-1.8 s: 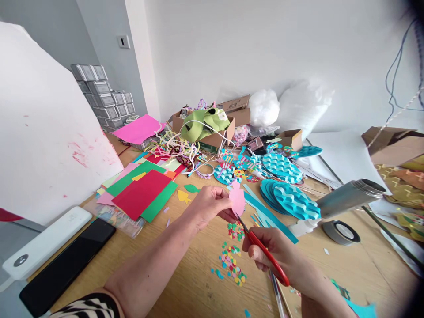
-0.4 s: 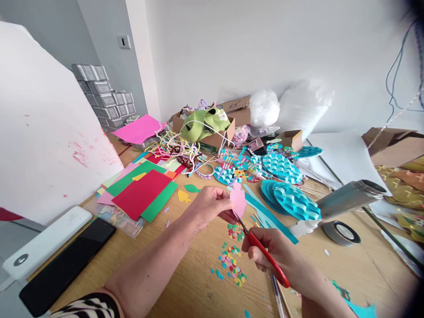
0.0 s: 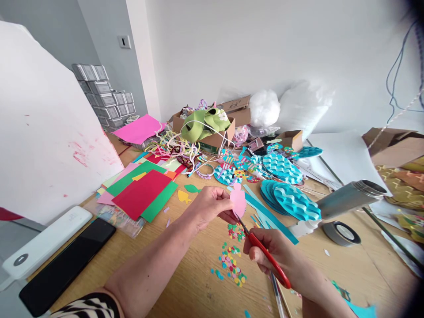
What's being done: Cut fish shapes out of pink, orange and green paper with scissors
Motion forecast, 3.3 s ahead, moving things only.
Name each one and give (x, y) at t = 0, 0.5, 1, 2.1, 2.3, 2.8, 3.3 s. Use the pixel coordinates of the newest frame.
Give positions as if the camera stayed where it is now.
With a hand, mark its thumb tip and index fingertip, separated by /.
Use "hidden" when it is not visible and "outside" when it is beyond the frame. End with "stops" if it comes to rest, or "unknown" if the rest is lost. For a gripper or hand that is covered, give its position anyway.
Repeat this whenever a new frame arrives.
red-handled scissors: (260, 246) (260, 247) (261, 247) (290, 236) (287, 235) (312, 229) (252, 217)
pink paper fish: (237, 200) (237, 200) (235, 195) (249, 235) (247, 228) (261, 211) (221, 211)
left hand: (239, 206)/(235, 207) (238, 207)/(236, 208) (237, 201)/(234, 203) (241, 234)/(242, 233) (239, 225)/(238, 224) (228, 193)/(223, 194) (213, 255)/(213, 255)
right hand: (247, 251)/(251, 258) (248, 252)/(254, 259) (250, 251)/(251, 259) (259, 227)/(264, 221) (255, 227)/(260, 222) (279, 213)/(282, 213) (230, 211)/(236, 207)

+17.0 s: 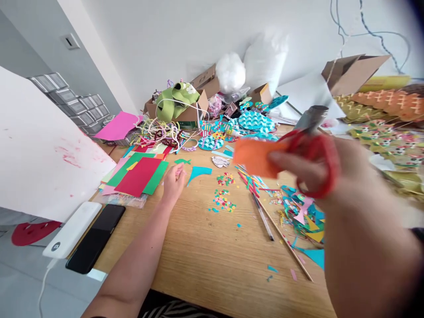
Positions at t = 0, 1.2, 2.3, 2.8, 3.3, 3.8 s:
red-handled scissors: (308, 155) (225, 227) (218, 240) stops
orange paper piece: (256, 157) (194, 243) (196, 233) (198, 231) (198, 229) (203, 213)
left hand: (184, 169)/(185, 165) (193, 237)/(199, 234) (193, 228)/(201, 226) (196, 226)/(202, 223) (197, 223)/(203, 221) (202, 210)/(204, 207)
right hand: (264, 155)/(268, 158) (225, 225)/(232, 224) (222, 161)/(221, 160) (220, 161)/(219, 158) (222, 158)/(220, 156) (217, 169)/(217, 167)

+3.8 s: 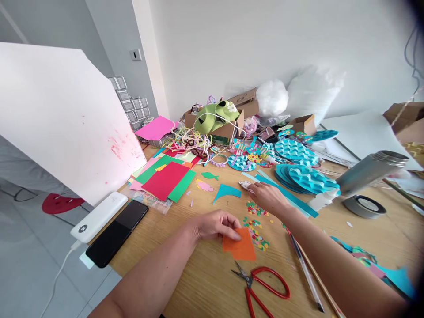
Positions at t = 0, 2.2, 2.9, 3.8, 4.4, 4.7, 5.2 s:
red-handled scissors: (260, 286) (262, 294) (285, 244) (289, 254) stops
orange paper piece: (240, 244) (234, 199) (236, 206) (255, 241) (253, 230) (253, 228) (254, 227)
left hand: (242, 240)/(239, 236) (234, 205)/(230, 207) (240, 213)/(235, 210) (258, 248)/(253, 245) (259, 242)/(255, 240) (258, 239)/(255, 237) (259, 239)/(256, 241)
right hand: (249, 192)/(249, 191) (274, 299)/(269, 306) (263, 238)/(271, 242) (265, 241)/(272, 243) stops

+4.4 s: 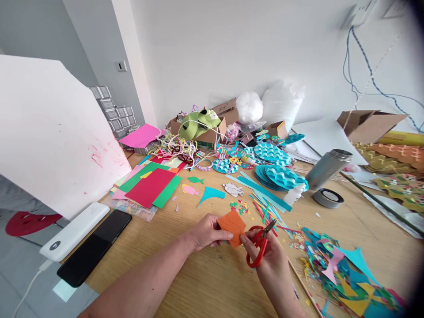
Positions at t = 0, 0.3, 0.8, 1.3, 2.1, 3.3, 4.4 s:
red-handled scissors: (259, 243) (259, 243) (259, 243) (248, 251) (243, 255) stops
orange paper piece: (233, 227) (232, 225) (234, 224) (223, 208) (224, 211) (221, 215) (221, 215)
left hand: (237, 237)/(235, 236) (236, 234)/(235, 233) (237, 234)/(236, 237) (227, 216)/(225, 219) (230, 220)/(230, 221) (231, 224)/(231, 227) (231, 224)/(231, 227)
right hand: (240, 235)/(248, 237) (241, 236)/(249, 237) (240, 237)/(249, 236) (236, 240)/(241, 257) (225, 247)/(234, 262) (228, 243)/(230, 258) (228, 245)/(229, 260)

